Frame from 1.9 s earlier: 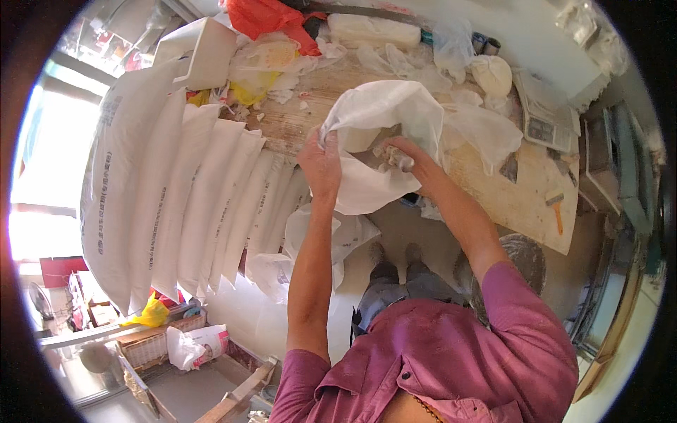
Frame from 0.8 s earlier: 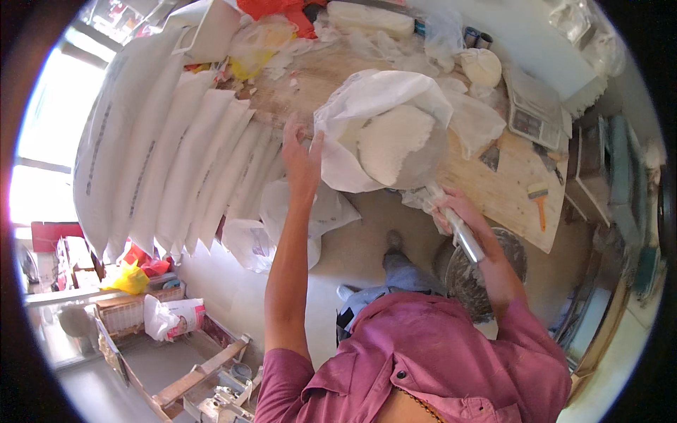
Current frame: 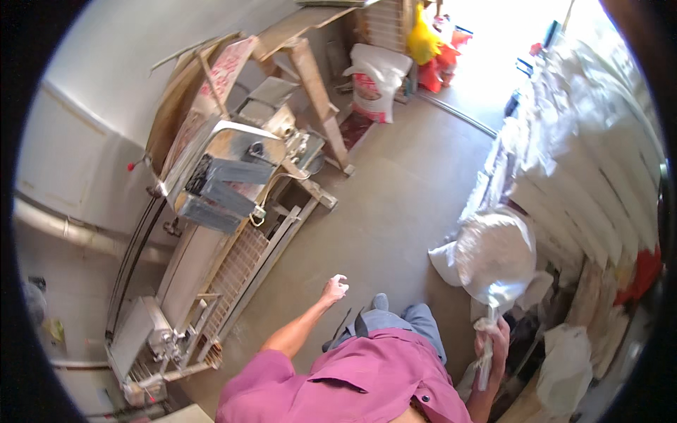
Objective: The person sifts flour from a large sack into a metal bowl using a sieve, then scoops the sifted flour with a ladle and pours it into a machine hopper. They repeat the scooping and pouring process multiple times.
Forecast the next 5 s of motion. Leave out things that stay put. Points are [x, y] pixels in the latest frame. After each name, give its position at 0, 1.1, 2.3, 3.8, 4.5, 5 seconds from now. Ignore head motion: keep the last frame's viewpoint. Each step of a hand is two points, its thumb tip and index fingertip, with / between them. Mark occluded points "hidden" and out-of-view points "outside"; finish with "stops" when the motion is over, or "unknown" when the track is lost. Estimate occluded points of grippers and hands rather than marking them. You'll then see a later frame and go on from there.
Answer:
metal ladle with wrapped handle: [495, 262] [264, 100] [267, 97] [272, 89] [296, 115] [273, 251]
left hand: [346, 287]/[345, 279] [330, 295]/[332, 296] [331, 299]/[334, 300] [333, 301]/[332, 300] [329, 312]/[329, 312] [327, 351]/[328, 351]
right hand: [488, 325]/[484, 319] [286, 110]/[285, 107] [284, 117]/[283, 103] [293, 102]/[291, 89] [319, 133]/[319, 135] [281, 238]/[285, 245]

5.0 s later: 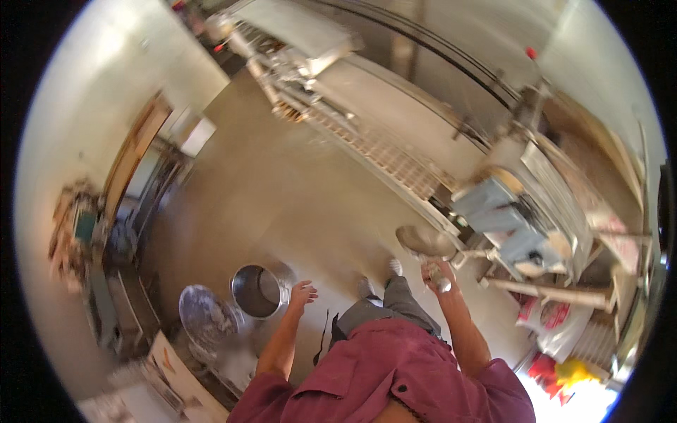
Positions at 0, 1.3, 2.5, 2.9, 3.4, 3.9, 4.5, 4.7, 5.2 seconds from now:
metal ladle with wrapped handle: [425, 245] [261, 281] [245, 361] [280, 360] [327, 372] [367, 389] [399, 386] [412, 385] [403, 390]
small white flour bag: hidden outside [345, 391] [411, 313] [461, 323] [509, 319] [549, 302] [574, 290] [546, 299]
left hand: [311, 287]/[311, 282] outside [361, 418]/[366, 420] [426, 326]/[427, 328] [504, 337]/[507, 343] [555, 312]/[554, 314] [576, 312]/[582, 309] [550, 338]/[553, 338] [518, 339]/[516, 339]
right hand: [438, 260]/[430, 262] [302, 265]/[305, 265] [239, 338]/[240, 334] [269, 342]/[269, 340] [313, 360]/[312, 356] [357, 383]/[355, 380] [395, 371]/[393, 368] [407, 366]/[404, 363] [403, 356]/[406, 353]

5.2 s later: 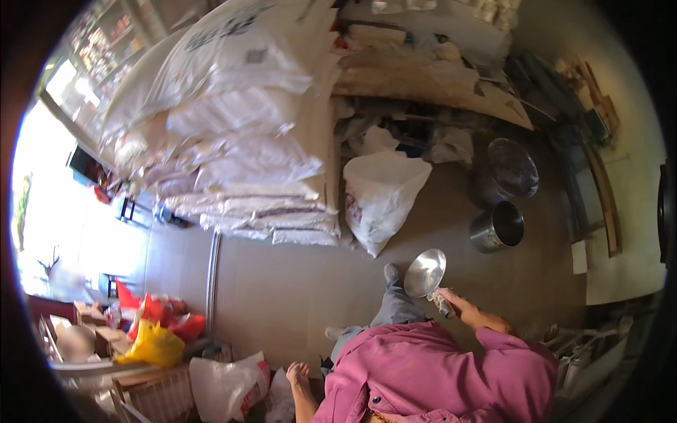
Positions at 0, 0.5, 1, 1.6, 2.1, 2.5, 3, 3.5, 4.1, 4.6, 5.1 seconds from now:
metal ladle with wrapped handle: [426, 275] [472, 160] [440, 105] [432, 97] [421, 78] stops
white printed flour sack: [377, 142] [377, 142] [377, 142] [377, 142] [384, 159] [376, 185] [389, 155] [423, 106] [488, 116] [512, 164] [524, 157]
left hand: [297, 364]/[295, 361] [329, 323]/[324, 320] [348, 277]/[343, 275] [364, 224]/[360, 223] [370, 172]/[355, 175] [362, 207]/[357, 206] [368, 165]/[367, 165] [436, 75]/[431, 71] [485, 69]/[484, 71] [507, 141]/[507, 141] [486, 160]/[483, 166]
right hand: [439, 296]/[440, 301] [470, 184]/[467, 186] [446, 145]/[448, 145] [445, 138]/[446, 138] [439, 105]/[435, 112] [456, 178]/[455, 184] [454, 196]/[452, 201] [449, 173]/[442, 178] [497, 186]/[492, 187] [518, 183]/[516, 191] [527, 174]/[521, 181]

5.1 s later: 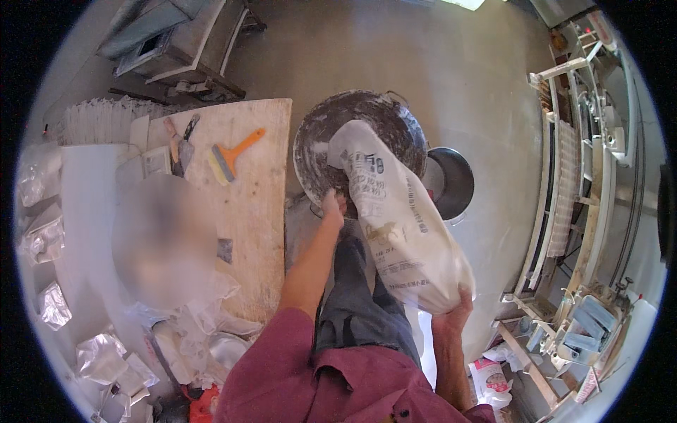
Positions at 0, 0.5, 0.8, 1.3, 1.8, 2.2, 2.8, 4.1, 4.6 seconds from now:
white printed flour sack: [400, 220] [403, 223] [402, 226] [397, 225] [378, 213] [369, 197] [362, 177] [371, 183] [373, 180]
left hand: [335, 189]/[343, 193] [385, 243]/[402, 243] [380, 227]/[396, 226] [377, 233]/[391, 231] [370, 242]/[381, 240] [375, 263]/[381, 246] [354, 246]/[363, 237] [344, 206]/[349, 204] [355, 210]/[356, 203]
right hand: [461, 288]/[456, 274] [472, 282]/[457, 263] [472, 279]/[456, 258] [471, 279]/[445, 253] [425, 320]/[411, 299] [409, 196]/[396, 201] unknown

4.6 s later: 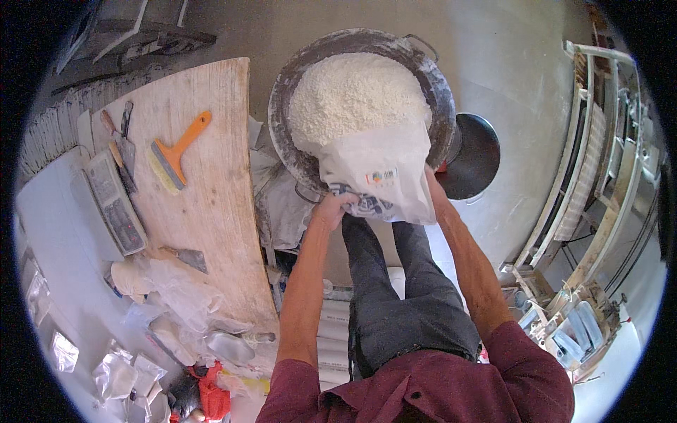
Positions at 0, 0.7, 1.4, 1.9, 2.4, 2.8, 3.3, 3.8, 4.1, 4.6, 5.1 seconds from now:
white printed flour sack: [379, 172] [377, 193] [381, 194] [375, 202] [376, 208] [385, 197] [367, 185] [370, 188] [365, 189] [362, 188] [356, 195]
left hand: [354, 197]/[355, 186] [329, 193]/[340, 188] [325, 187]/[337, 180] [326, 201]/[335, 196] [318, 211]/[322, 203] [342, 204]/[318, 195] [317, 214]/[308, 212] [317, 237]/[310, 242] [302, 246]/[297, 254] [310, 248]/[303, 251] [308, 260]/[305, 267]
right hand: [421, 162]/[401, 164] [418, 156]/[404, 157] [416, 154]/[401, 162] [424, 155]/[414, 153] [419, 163]/[416, 162] [419, 178]/[428, 167] [434, 159]/[437, 161] [439, 156]/[441, 157] [449, 159]/[448, 155] [433, 181]/[436, 171] [392, 184]/[403, 177]

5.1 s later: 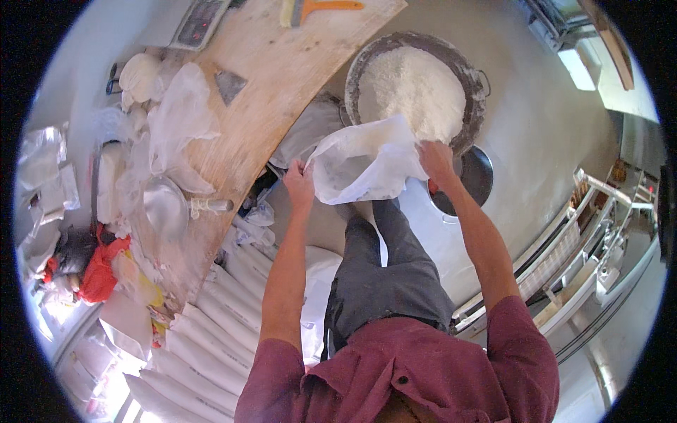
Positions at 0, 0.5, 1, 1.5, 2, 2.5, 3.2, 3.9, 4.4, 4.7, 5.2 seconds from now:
white printed flour sack: [362, 162] [346, 184] [303, 240] [279, 256] [270, 275] stops
large two-handled metal basin: [415, 97] [415, 97] [415, 97] [415, 97] [415, 97] [422, 108] [465, 128] [240, 14] [181, 1] stops
left hand: [311, 163]/[303, 168] [283, 219]/[279, 230] [283, 308]/[283, 314] [283, 313]/[279, 315] [299, 249]/[296, 246] [351, 127]/[353, 132] [382, 118]/[391, 134] [158, 72]/[166, 69] [118, 76]/[124, 72] [117, 80]/[125, 78] [172, 85]/[175, 82]
right hand: [416, 148]/[424, 151] [386, 179]/[389, 176] [260, 233]/[262, 229] [277, 239]/[281, 226] [436, 111]/[438, 90] [492, 95]/[490, 100] [556, 143]/[557, 150] outside outside outside outside

